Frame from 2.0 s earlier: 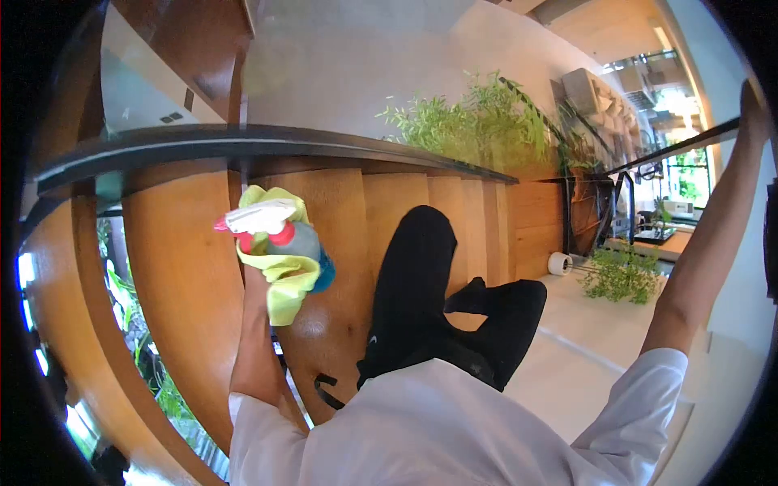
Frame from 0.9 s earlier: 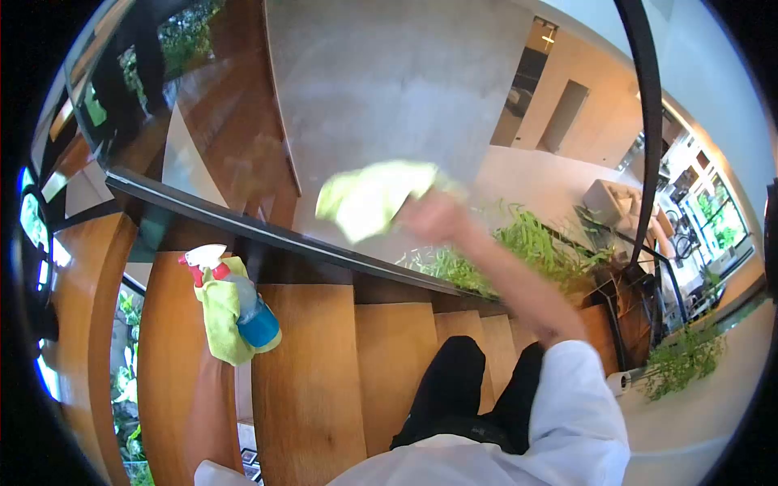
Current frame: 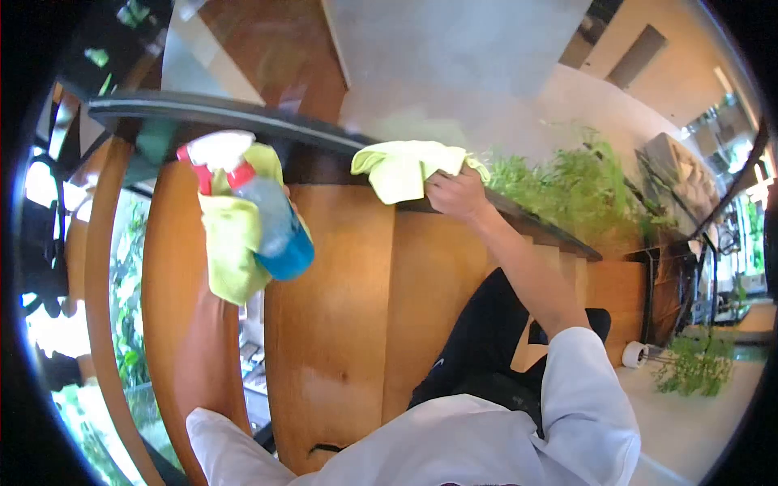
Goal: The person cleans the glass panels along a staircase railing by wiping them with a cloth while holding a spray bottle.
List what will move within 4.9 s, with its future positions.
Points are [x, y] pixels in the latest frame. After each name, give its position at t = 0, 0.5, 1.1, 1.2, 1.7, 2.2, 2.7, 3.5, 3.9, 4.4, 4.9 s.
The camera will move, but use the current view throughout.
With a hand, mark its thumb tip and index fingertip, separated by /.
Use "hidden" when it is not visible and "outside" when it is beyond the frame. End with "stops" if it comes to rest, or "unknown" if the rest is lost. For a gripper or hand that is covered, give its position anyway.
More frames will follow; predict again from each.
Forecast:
spray bottle bundled with a yellow-green cloth: [247, 219] [252, 221] [260, 225] [250, 236] [285, 250] [459, 275] [455, 277] [445, 262] [452, 260] [448, 256] [471, 265]
yellow-green cleaning cloth: [407, 166] [415, 175] [424, 184] [450, 176] [479, 170] [506, 166] [691, 125] [540, 193] hidden [579, 166] [560, 204]

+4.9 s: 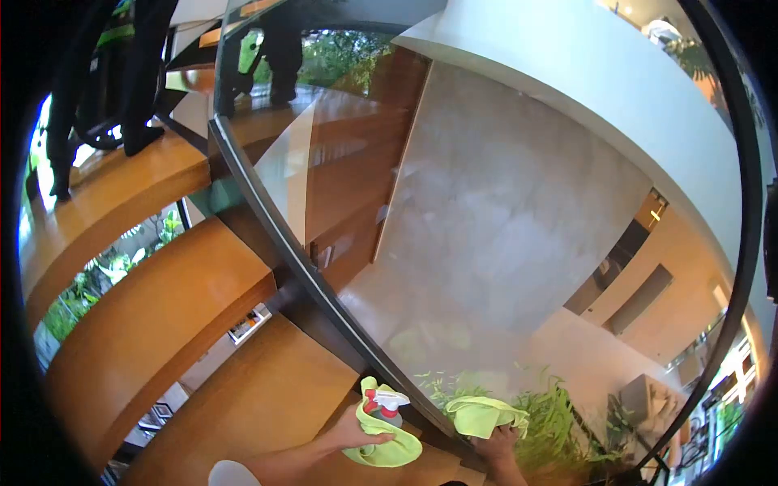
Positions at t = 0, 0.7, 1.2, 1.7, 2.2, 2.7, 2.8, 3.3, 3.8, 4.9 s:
spray bottle bundled with a yellow-green cloth: [382, 423] [376, 416] [378, 427] [377, 423] [378, 425] [369, 421] [346, 407] [361, 413] [362, 420] [360, 420]
yellow-green cleaning cloth: [484, 414] [439, 424] [709, 338] [452, 410] [670, 297] [443, 368] [423, 370] [664, 140] [456, 117] hidden
left hand: [392, 437]/[389, 409] [389, 425]/[380, 401] [390, 435]/[386, 410] [387, 431]/[382, 407] [388, 436]/[384, 412] [383, 431]/[377, 406] [365, 412]/[357, 394] [373, 421]/[366, 399] [373, 426]/[364, 403] [373, 433]/[361, 407]
right hand: [472, 431]/[478, 420] [443, 440]/[442, 436] [677, 364]/[697, 347] [458, 427]/[460, 421] [643, 342]/[654, 322] [455, 391]/[452, 379] [441, 389]/[427, 378] [583, 88]/[582, 52] [521, 171]/[504, 140] [666, 284]/[675, 252]

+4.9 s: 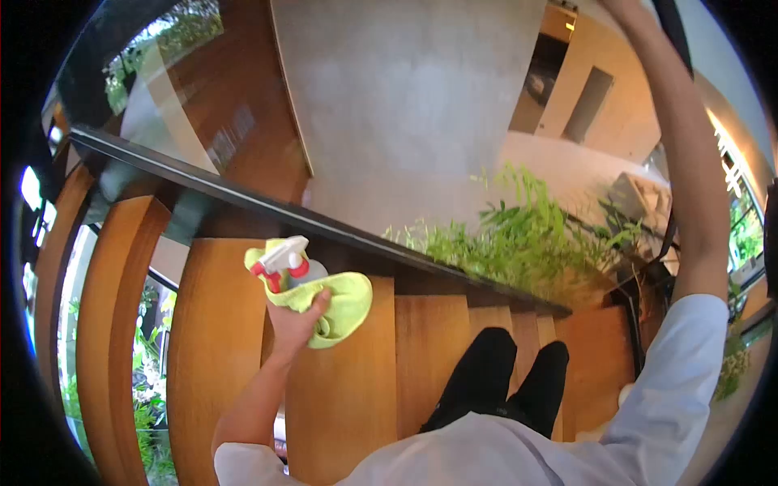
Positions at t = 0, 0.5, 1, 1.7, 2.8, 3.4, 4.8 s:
spray bottle bundled with a yellow-green cloth: [306, 288] [311, 292] [374, 325] [441, 353] [416, 327] [426, 326] [422, 318]
yellow-green cleaning cloth: hidden [397, 257] [432, 256] [478, 255] [497, 250] [614, 154] [590, 200]

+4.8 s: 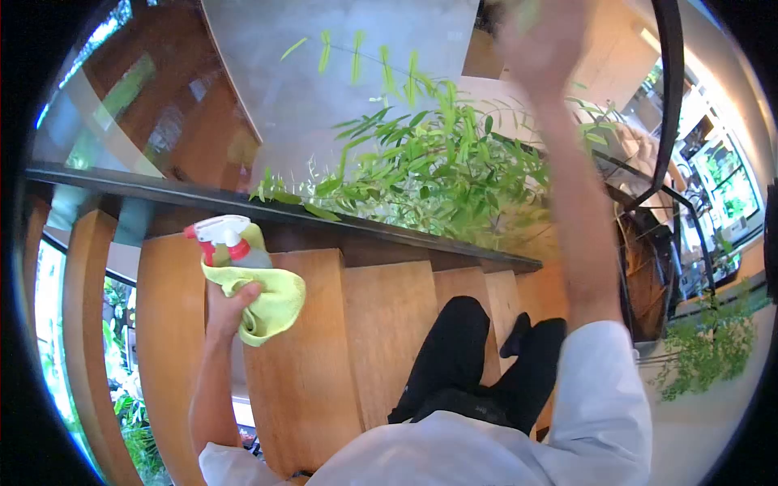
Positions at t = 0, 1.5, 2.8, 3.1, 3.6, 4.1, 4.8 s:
spray bottle bundled with a yellow-green cloth: [249, 276] [364, 284] [363, 286] [366, 291] [378, 303] stops
yellow-green cleaning cloth: [520, 15] [462, 196] hidden hidden [431, 252] [630, 102] [462, 236]
left hand: [260, 287]/[238, 253] [378, 286]/[355, 270] [381, 291]/[359, 272] [382, 295]/[357, 277] [392, 313]/[371, 289] [388, 314]/[370, 289] [391, 312]/[368, 282]
right hand: [519, 9]/outside [486, 205]/[481, 190] [615, 112]/[621, 93] [551, 127]/[558, 111] [452, 262]/[444, 257] [621, 110]/[630, 91] [474, 244]/[468, 234]

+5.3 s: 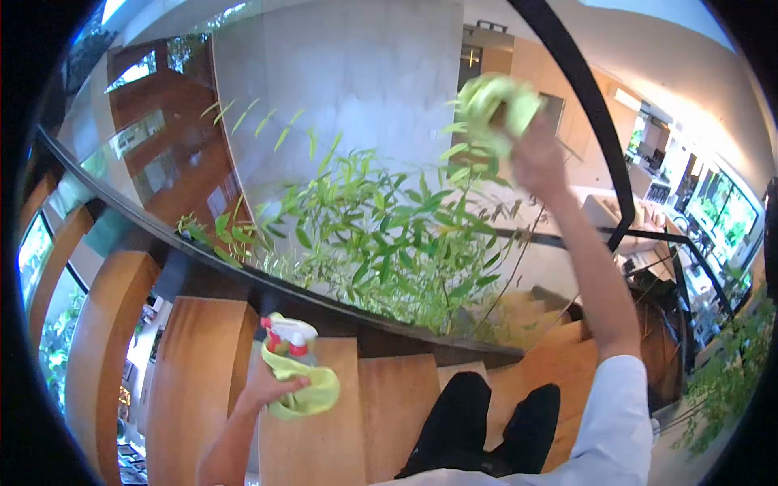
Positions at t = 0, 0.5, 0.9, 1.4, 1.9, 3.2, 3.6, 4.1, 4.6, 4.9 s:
spray bottle bundled with a yellow-green cloth: [295, 364] [357, 353] [351, 362] [358, 359] [357, 360] [351, 359] [363, 362] [366, 369] [361, 368] [357, 367]
yellow-green cleaning cloth: [496, 107] [469, 217] [434, 285] [481, 232] [469, 290] hidden [485, 311] [480, 323] [470, 340] [464, 348]
left hand: [309, 382]/[290, 337] [370, 357]/[351, 340] [360, 364]/[341, 350] [368, 364]/[350, 348] [368, 364]/[349, 347] [363, 365]/[334, 351] [375, 372]/[354, 355] [377, 378]/[361, 358] [371, 375]/[348, 355] [369, 375]/[343, 358]
right hand: [515, 153]/[507, 131] [479, 241]/[466, 222] [460, 294]/[446, 287] [476, 247]/[479, 232] [481, 299]/[473, 289] [581, 186]/[585, 162] [483, 315]/[482, 303] [492, 328]/[486, 322] [555, 234]/[558, 222] [478, 347]/[474, 343]

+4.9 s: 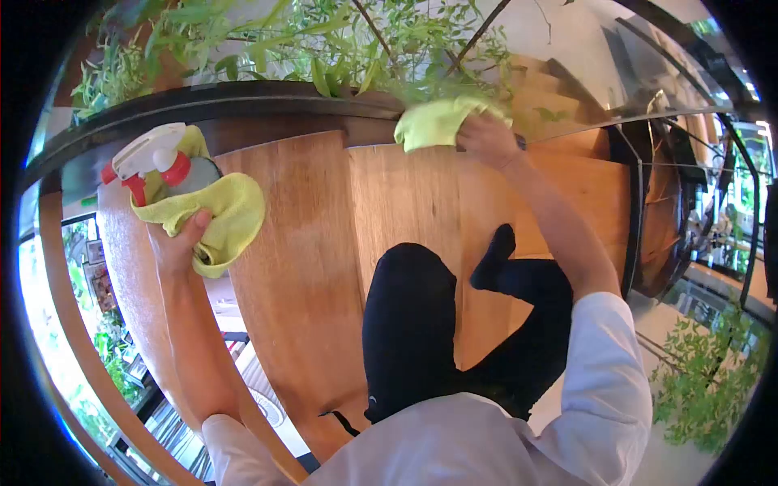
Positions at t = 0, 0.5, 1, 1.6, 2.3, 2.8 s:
spray bottle bundled with a yellow-green cloth: [188, 194] [182, 199] [240, 234] [451, 198] [436, 200] [457, 194]
yellow-green cleaning cloth: [440, 123] [472, 126] [495, 129] [719, 95] [567, 129] [683, 101]
left hand: [201, 213]/[173, 178] [196, 215]/[162, 185] [247, 252]/[217, 224] [468, 231]/[443, 177] [459, 234]/[434, 189] [480, 225]/[451, 167]

